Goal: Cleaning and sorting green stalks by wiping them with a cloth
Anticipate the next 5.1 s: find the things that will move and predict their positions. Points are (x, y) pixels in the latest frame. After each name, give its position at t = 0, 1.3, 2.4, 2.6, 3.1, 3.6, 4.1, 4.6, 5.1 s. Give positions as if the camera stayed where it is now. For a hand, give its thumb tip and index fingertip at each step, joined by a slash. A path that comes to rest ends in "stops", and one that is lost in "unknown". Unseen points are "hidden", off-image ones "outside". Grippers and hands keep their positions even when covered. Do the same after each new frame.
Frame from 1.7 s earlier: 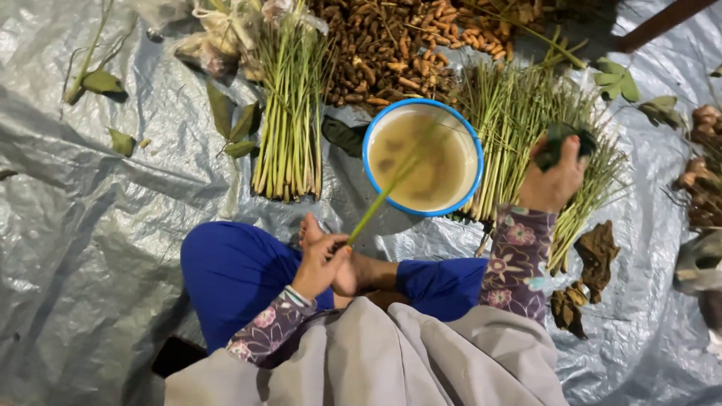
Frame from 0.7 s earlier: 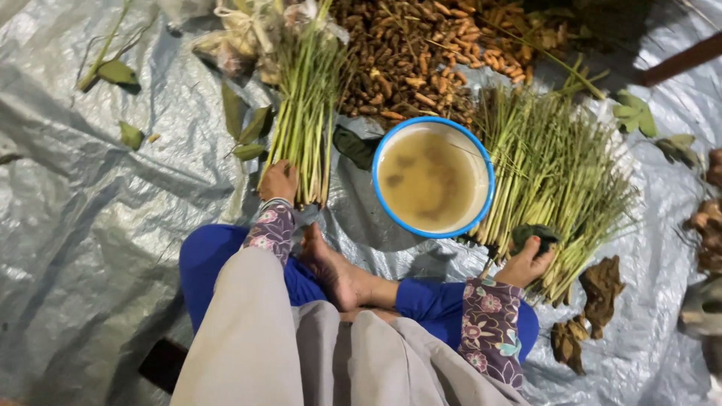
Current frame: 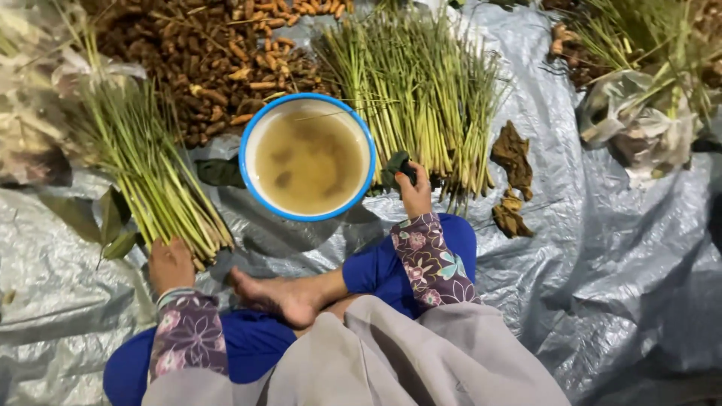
dark green cloth: (397, 169) (401, 198) (366, 264) (348, 292) (361, 265) (282, 257) (266, 258) (267, 222) (283, 204)
green lemongrass stalk: hidden hidden (373, 189) (358, 202) (295, 182) (276, 189) (277, 202) (270, 200) (281, 203)
left hand: (173, 239)/(156, 239) (163, 252)/(153, 254) (339, 243)/(349, 240) (347, 248)/(352, 243) (301, 254)/(306, 259) (281, 266)/(288, 273) (280, 279)/(275, 288) (265, 290)/(270, 282) (258, 305)/(263, 290)
right hand: (396, 175)/(407, 163) (402, 180)/(414, 177) (368, 251)/(360, 253) (346, 279)/(343, 275) (371, 233)/(353, 245) (293, 253)/(284, 240) (264, 241)/(264, 252) (268, 205)/(259, 209) (287, 189)/(278, 187)

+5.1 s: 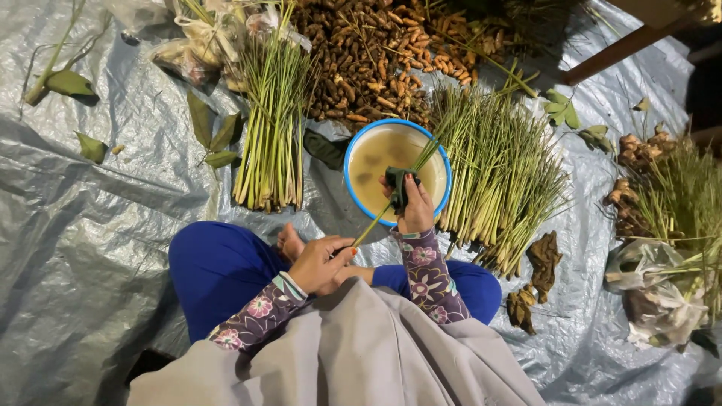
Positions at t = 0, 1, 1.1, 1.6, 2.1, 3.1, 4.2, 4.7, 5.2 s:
dark green cloth: (399, 186) (408, 180) (410, 179) (428, 172) (440, 167) (425, 183) (398, 189) (379, 205) (379, 200)
green lemongrass stalk: (404, 184) (405, 187) (405, 187) (402, 194) (399, 199) (363, 166) (402, 186) (388, 155) (400, 167)
left hand: (350, 249)/(357, 240) (336, 256)/(341, 244) (334, 256)/(338, 245) (331, 260)/(335, 250) (326, 262)/(333, 251) (336, 225)/(347, 226) (358, 230)/(363, 243) (355, 210)/(364, 216) (361, 223)/(365, 236)
right hand: (409, 177)/(402, 172) (420, 165)/(410, 162) (422, 165)/(412, 162) (437, 162)/(429, 155) (450, 155)/(440, 151) (445, 173)/(430, 167) (405, 177)/(397, 175) (393, 192)/(388, 191) (382, 194)/(381, 200)

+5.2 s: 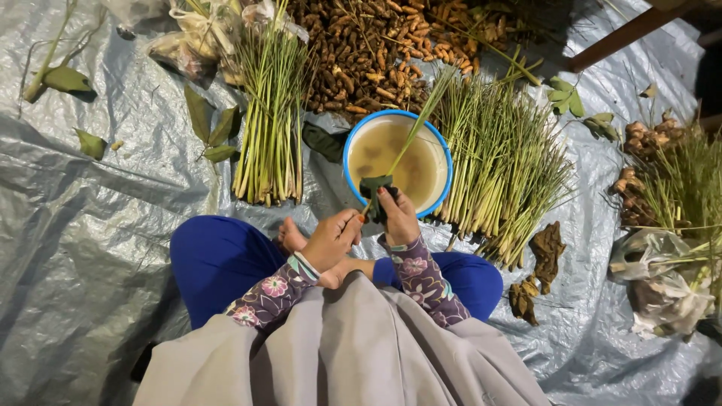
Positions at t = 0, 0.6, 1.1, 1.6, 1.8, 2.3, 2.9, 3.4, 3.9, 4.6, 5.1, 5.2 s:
dark green cloth: (377, 194) (401, 178) (365, 204) (389, 186) (391, 183) (415, 164) (419, 160) (368, 204) (391, 184) (392, 183) (414, 168) (420, 163)
green lemongrass stalk: (397, 160) (398, 177) (390, 163) (396, 174) (394, 176) (400, 180) (364, 163) (391, 162) (397, 175) (394, 179) (396, 188) (396, 188)
left hand: (358, 217)/(362, 230) (355, 228)/(361, 240) (363, 219)/(360, 221) (360, 235)/(361, 230) (359, 239)/(357, 231) (353, 247)/(351, 239) (330, 229)/(339, 233) (357, 217)/(364, 226) (354, 230)/(363, 244) (361, 232)/(368, 236) (353, 242)/(360, 242) (350, 245)/(357, 243)
right hand: (379, 187)/(379, 194) (408, 163)/(402, 161) (373, 194)/(370, 195) (393, 171)/(392, 178) (397, 170)/(396, 176) (419, 151)/(416, 155) (422, 164)/(429, 148) (375, 194)/(371, 200) (400, 166)/(393, 172) (399, 171)/(395, 173) (422, 156)/(418, 157) (427, 153)/(424, 154)

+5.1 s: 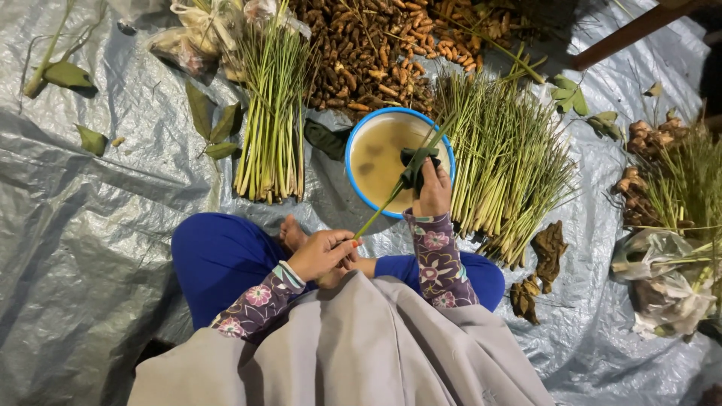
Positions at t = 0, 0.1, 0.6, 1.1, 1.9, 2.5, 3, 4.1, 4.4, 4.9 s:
dark green cloth: (416, 167) (422, 162) (435, 152) (449, 149) (381, 193) (410, 168) (430, 153) (451, 162) (365, 193) (354, 206)
green lemongrass stalk: (398, 187) (398, 187) (391, 193) (389, 198) (391, 181) (393, 185) (386, 192) (352, 175) (377, 174) (353, 177)
left hand: (354, 242)/(361, 241) (351, 244)/(359, 242) (342, 248)/(351, 246) (338, 248)/(348, 248) (363, 223)/(368, 229) (345, 235)/(354, 235) (336, 238)/(345, 238) (333, 219)/(341, 219) (361, 217)/(364, 221) (349, 174)/(345, 187)
right hand: (424, 155)/(421, 156) (429, 152)/(426, 153) (443, 142)/(441, 142) (462, 139)/(456, 137) (383, 183)/(381, 185) (417, 154)/(412, 154) (438, 142)/(434, 141) (472, 145)/(458, 141) (373, 184)/(367, 189) (354, 194)/(355, 205)

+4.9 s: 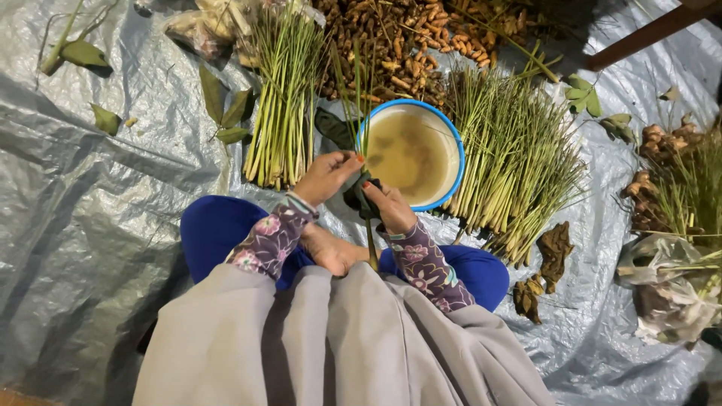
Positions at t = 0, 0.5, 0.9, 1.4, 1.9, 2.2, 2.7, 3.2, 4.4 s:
dark green cloth: (362, 196) (362, 198) (365, 205) (371, 211) (390, 203) (397, 195) (448, 176) (372, 186) (419, 165)
green lemongrass stalk: (363, 167) (353, 155) (343, 148) (338, 142) (341, 144) (308, 149) (310, 179) (360, 194) (363, 214)
left hand: (360, 163)/(355, 176) (361, 129)/(357, 142) (338, 120)/(342, 123) (329, 114)/(335, 117) (325, 135)/(295, 99) (340, 173)/(346, 168) (323, 182)/(329, 179) (364, 190)/(368, 194) (370, 206)/(374, 213)
right hand: (363, 185)/(363, 195) (360, 184)/(360, 199) (364, 195)/(367, 209) (371, 207)/(374, 218) (383, 200)/(385, 206) (392, 202)/(393, 195) (448, 171)/(443, 172) (386, 195)/(381, 180) (442, 152)/(412, 157)

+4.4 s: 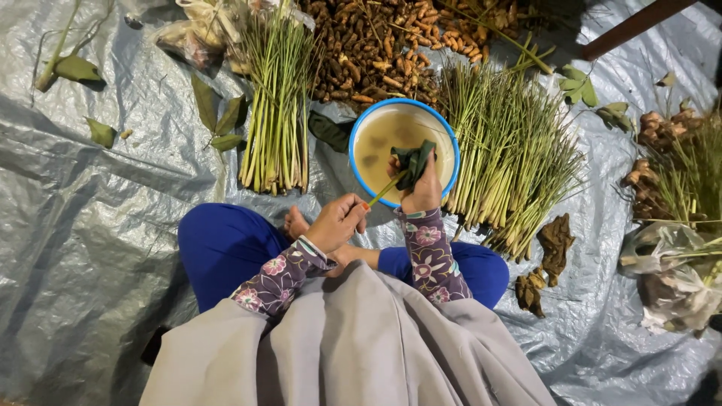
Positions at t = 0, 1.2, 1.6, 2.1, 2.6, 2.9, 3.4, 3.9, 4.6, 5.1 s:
dark green cloth: (413, 162) (402, 174) (417, 167) (415, 167) (385, 186) (386, 183) (406, 171) (415, 165) (369, 185) (400, 176)
green lemongrass stalk: (359, 214) (352, 208) (349, 217) (352, 216) (356, 201) (354, 205) (355, 217) (353, 221) (347, 203) (340, 210)
left hand: (365, 205)/(369, 213) (366, 206)/(367, 205) (366, 211)/(366, 209) (365, 211)/(367, 210) (366, 194)/(368, 200) (368, 201)/(370, 209) (364, 205)/(368, 215) (364, 207)/(366, 219) (361, 203)/(361, 191) (359, 204)/(358, 201)
right hand: (435, 149)/(405, 154) (405, 167)/(406, 162) (427, 159)/(418, 159) (436, 155)/(410, 160) (389, 197)/(399, 180) (388, 179)/(389, 175) (413, 160)/(408, 160) (431, 155)/(411, 155) (376, 183)/(375, 179) (405, 166)/(406, 163)

